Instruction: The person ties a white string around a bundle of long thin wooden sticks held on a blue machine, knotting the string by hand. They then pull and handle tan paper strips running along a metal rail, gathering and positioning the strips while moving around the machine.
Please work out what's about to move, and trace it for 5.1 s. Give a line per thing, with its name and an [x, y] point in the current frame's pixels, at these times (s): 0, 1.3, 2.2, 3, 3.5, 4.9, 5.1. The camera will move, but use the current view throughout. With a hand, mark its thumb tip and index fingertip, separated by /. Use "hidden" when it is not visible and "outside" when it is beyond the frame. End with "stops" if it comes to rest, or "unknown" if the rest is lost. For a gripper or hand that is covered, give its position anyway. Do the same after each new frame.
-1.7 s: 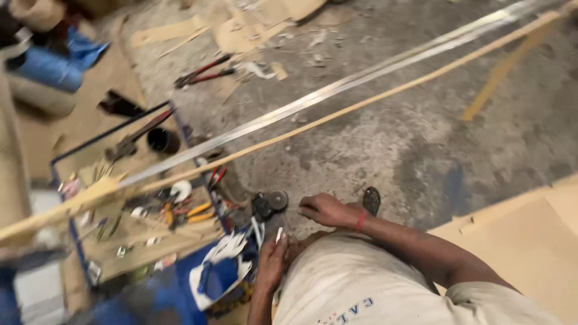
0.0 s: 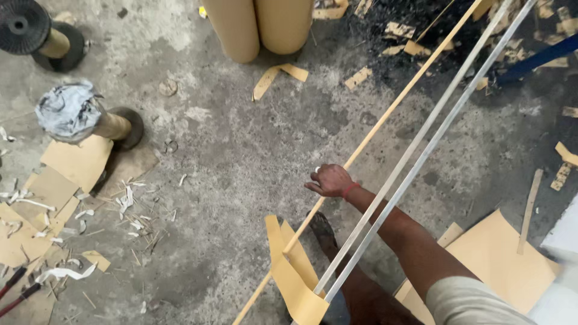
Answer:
left hand: [196, 306]/[200, 307] outside outside outside outside outside outside
right hand: [306, 186]/[319, 182] outside outside outside outside outside outside

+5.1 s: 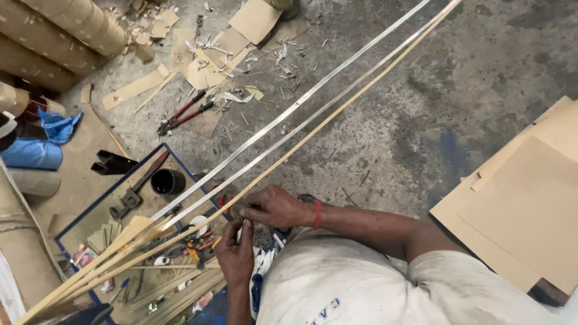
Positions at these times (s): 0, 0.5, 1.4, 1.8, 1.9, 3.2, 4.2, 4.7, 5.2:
white cloth string: [240, 231] [239, 235] [237, 243] [239, 235] [238, 242] [227, 249] [229, 237] [228, 246] [220, 240]
left hand: [248, 225]/[246, 223] [236, 232]/[248, 232] [246, 232]/[247, 231] [239, 232]/[247, 232] [247, 233]/[244, 230] [233, 240]/[235, 235] [214, 274]/[225, 271] [210, 294]/[216, 283] [201, 289]/[202, 275]
right hand: [245, 214]/[247, 207] [244, 225]/[246, 224] [239, 224]/[253, 224] [241, 231]/[245, 230] [239, 226]/[252, 228] [230, 230]/[243, 234] [243, 200]/[239, 203] [238, 199]/[248, 200] [244, 193]/[239, 191]

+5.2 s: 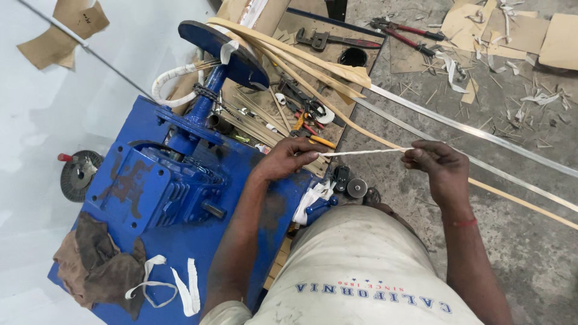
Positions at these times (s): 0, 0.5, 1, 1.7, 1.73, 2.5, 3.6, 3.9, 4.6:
white cloth string: [363, 152] [373, 154] [368, 153] [370, 147] [369, 148] [323, 98] [301, 55] [303, 54] hidden
left hand: [318, 157]/[326, 151] [319, 149]/[321, 139] [321, 150]/[320, 142] [323, 168]/[328, 161] [323, 171]/[327, 165] [318, 111]/[325, 100] [308, 75]/[312, 65] [314, 71]/[314, 65] [316, 74]/[313, 72]
right hand: [418, 153]/[416, 146] [439, 147]/[431, 147] [421, 143]/[423, 155] [414, 134]/[411, 129] [411, 132]/[407, 129] [350, 110]/[335, 126] [311, 89]/[307, 90] [316, 95]/[311, 98] [322, 78]/[320, 67]

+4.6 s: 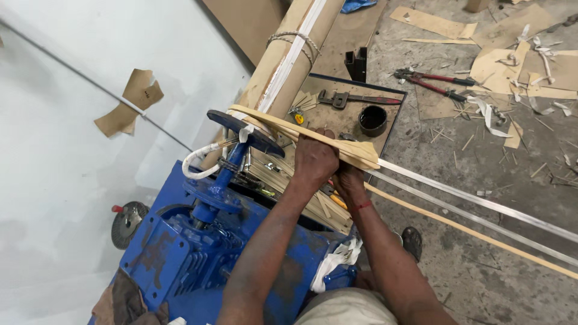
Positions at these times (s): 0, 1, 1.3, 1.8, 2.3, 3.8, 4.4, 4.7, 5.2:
white cloth string: hidden [290, 133] [294, 140] [302, 152] [304, 142] [300, 143] [301, 151] [284, 142] [294, 139]
left hand: [334, 147]/[331, 144] [320, 145]/[324, 142] [306, 141]/[300, 139] [315, 136]/[318, 130] [320, 130]/[321, 123] [300, 134]/[306, 126] [318, 131]/[320, 125] [320, 129]/[316, 125] [311, 127]/[313, 123]
right hand: [341, 147]/[340, 136] [310, 146]/[306, 141] [311, 130]/[311, 124] [326, 144]/[303, 129] [318, 131]/[306, 131] [310, 144]/[304, 134] [316, 144]/[304, 143] [295, 130]/[297, 125] [287, 124]/[287, 118]

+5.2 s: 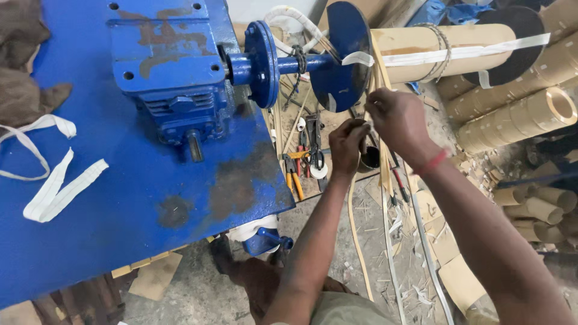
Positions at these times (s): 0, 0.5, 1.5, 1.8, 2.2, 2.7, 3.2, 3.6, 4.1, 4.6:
white cloth string: [368, 121] [372, 127] [372, 127] [371, 123] [370, 121] [368, 126] [366, 131] [365, 136] stops
white cloth string: [58, 190] [58, 190] [58, 190] [58, 190] [58, 190] [45, 176] [39, 169] [268, 208] [315, 245] [355, 241]
left hand: [365, 125]/[368, 125] [362, 126]/[367, 123] [363, 123]/[367, 130] [371, 123]/[366, 132] [364, 120]/[353, 119] [108, 182]/[100, 174] [120, 173]/[114, 171] [258, 213]/[263, 204] [326, 223]/[335, 236] [350, 250]/[352, 242]
right hand: [368, 104]/[370, 100] [376, 131]/[391, 118] [383, 123]/[384, 118] [375, 123]/[380, 115] [376, 116]/[381, 117] [287, 223]/[282, 205] [249, 212]/[249, 204] [274, 209]/[276, 215] [323, 242]/[323, 238] [353, 245]/[349, 250]

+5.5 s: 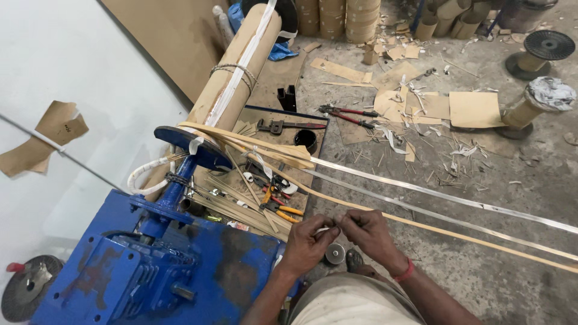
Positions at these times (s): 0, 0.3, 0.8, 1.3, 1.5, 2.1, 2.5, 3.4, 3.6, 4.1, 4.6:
white cloth string: [325, 229] [334, 226] [345, 218] [334, 233] [343, 227] [344, 229] [343, 234] [328, 222] [326, 220] [302, 222] [292, 218]
left hand: [333, 229]/[332, 227] [333, 224]/[338, 233] [334, 227]/[338, 230] [339, 233]/[340, 229] [335, 224]/[334, 234] [341, 233]/[341, 239] [319, 244]/[326, 251] [289, 228]/[293, 220] [285, 224]/[285, 216] [264, 234]/[265, 223] [258, 235]/[258, 224]
right hand: [340, 218]/[344, 230] [339, 227]/[337, 225] [344, 229]/[339, 214] [344, 220]/[346, 235] [345, 235]/[339, 218] [346, 240]/[340, 230] [364, 210]/[370, 224] [374, 204]/[394, 216] [385, 197]/[380, 199] [359, 196]/[361, 209] [350, 204]/[346, 197]

